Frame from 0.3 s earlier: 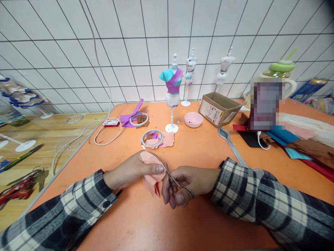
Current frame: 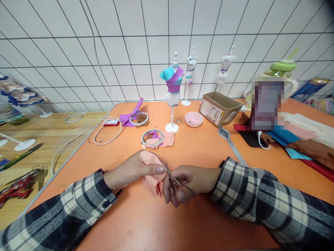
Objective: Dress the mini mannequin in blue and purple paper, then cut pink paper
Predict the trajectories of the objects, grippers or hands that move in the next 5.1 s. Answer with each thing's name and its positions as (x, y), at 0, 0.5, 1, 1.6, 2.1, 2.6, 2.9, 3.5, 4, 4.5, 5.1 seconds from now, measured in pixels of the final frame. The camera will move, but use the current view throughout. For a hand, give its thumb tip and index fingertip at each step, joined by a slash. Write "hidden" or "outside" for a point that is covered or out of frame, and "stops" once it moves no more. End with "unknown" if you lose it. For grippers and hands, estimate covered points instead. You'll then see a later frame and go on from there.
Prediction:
large pink paper sheet: (154, 174) (154, 175) (154, 174) (154, 173) (154, 174) (155, 175) (155, 177) (155, 176) (157, 177) (158, 180) (156, 178)

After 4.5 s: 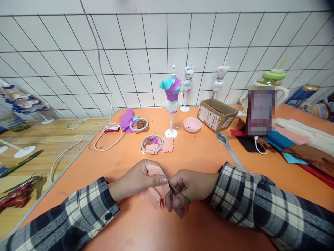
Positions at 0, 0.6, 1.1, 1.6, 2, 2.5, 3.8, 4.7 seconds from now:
left hand: (168, 182)/(163, 187) (165, 174)/(159, 183) (164, 174)/(159, 184) (163, 173)/(159, 179) (163, 172)/(160, 178) (163, 173)/(160, 178) (164, 172)/(161, 180) (165, 175)/(162, 181)

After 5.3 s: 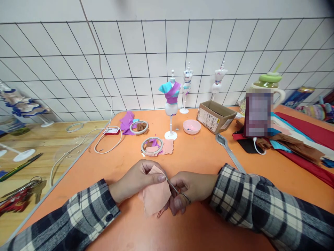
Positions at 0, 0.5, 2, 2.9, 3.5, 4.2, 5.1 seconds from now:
large pink paper sheet: (156, 192) (156, 195) (156, 192) (155, 190) (155, 193) (154, 189) (154, 186)
left hand: (166, 178)/(161, 183) (167, 181)/(163, 184) (164, 175)/(162, 179) (164, 173)/(161, 179) (167, 178)/(164, 181) (162, 171)/(163, 177) (160, 165)/(161, 168)
right hand: (176, 211)/(165, 213) (174, 214)/(164, 213) (174, 214)/(166, 210) (172, 208)/(163, 209) (173, 211)/(166, 209) (172, 208)/(164, 206) (172, 212)/(165, 209)

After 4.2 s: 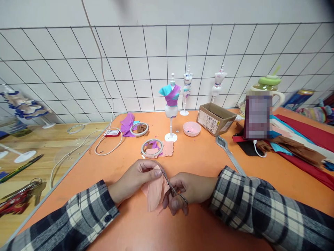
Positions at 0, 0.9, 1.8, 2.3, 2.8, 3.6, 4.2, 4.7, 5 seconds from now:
small metal scissors: (172, 188) (173, 190) (174, 197) (173, 191) (173, 192) (173, 194) (173, 194) (172, 194) (173, 190)
large pink paper sheet: (154, 191) (153, 188) (155, 201) (154, 194) (151, 196) (153, 202) stops
left hand: (162, 173)/(163, 179) (159, 167)/(161, 171) (167, 190)/(171, 173) (165, 174)/(162, 179) (167, 180)/(162, 185) (169, 185)/(160, 187) (169, 189)/(161, 189) stops
right hand: (171, 211)/(164, 209) (172, 214)/(165, 212) (174, 227)/(164, 222) (172, 213)/(165, 210) (170, 212)/(165, 210) (171, 216)/(166, 213) (171, 214)/(169, 215) (170, 213)/(170, 216) (168, 206)/(168, 217)

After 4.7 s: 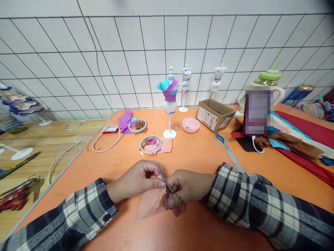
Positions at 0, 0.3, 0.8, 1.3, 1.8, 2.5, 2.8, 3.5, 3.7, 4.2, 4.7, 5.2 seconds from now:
small metal scissors: (170, 190) (170, 186) (174, 155) (173, 160) (179, 153) (178, 147) (171, 160) (167, 150) (168, 152) (175, 162) (183, 148) (183, 145)
large pink paper sheet: (150, 201) (151, 199) (154, 180) (156, 182) (156, 181) (147, 197) (147, 197) (147, 197) (147, 197) (147, 197) (167, 172) (165, 177)
small pink paper offcut: hidden hidden hidden hidden (175, 158) (178, 156) (162, 165) (161, 147) (163, 148) (157, 139) stops
white tape roll: (151, 144) (151, 144) (151, 144) (151, 144) (151, 144) (150, 144) (149, 144) (150, 140) (153, 145) (146, 140) stops
left hand: (167, 185)/(161, 186) (168, 186)/(160, 185) (162, 160)/(156, 164) (162, 159)/(156, 164) (160, 163)/(152, 173) (148, 153)/(152, 152) (147, 153)/(150, 152) (148, 149)/(150, 150) (150, 154)/(154, 154) (144, 150)/(148, 146) (163, 176)/(165, 169) (162, 179)/(166, 169)
right hand: (167, 208)/(168, 211) (166, 202)/(165, 212) (164, 166)/(171, 162) (166, 167)/(171, 162) (174, 156)/(178, 154) (170, 151)/(174, 149) (172, 164)/(169, 161) (163, 161)/(167, 153) (162, 161)/(167, 153) (167, 169)/(170, 162) (172, 157)/(179, 152) (171, 152)/(181, 146)

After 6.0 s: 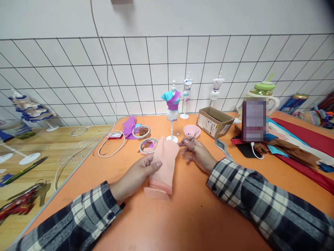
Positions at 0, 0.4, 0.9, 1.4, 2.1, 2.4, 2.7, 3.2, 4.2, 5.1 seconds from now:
small metal scissors: (192, 142) (186, 180) (184, 184) (183, 184) (181, 183) (179, 189) (180, 194) (178, 201) (177, 183) (185, 152)
large pink paper sheet: (163, 166) (157, 171) (159, 168) (160, 172) (160, 170) (161, 184) (162, 181) (157, 190) (157, 169) (159, 166)
left hand: (165, 166)/(168, 162) (158, 159)/(162, 154) (162, 170)/(166, 153) (162, 170)/(166, 155) (162, 169)/(160, 145) (164, 180)/(164, 173) (160, 179)/(162, 172) (164, 189)/(170, 185) (161, 165)/(153, 159) (158, 160)/(159, 148)
right hand: (184, 144)/(182, 146) (185, 193)/(187, 202) (187, 201)/(188, 205) (183, 202)/(189, 204) (181, 204)/(184, 203) (185, 214)/(184, 213) (188, 218)/(184, 217) (187, 228)/(178, 227) (175, 206)/(168, 199) (176, 148)/(180, 158)

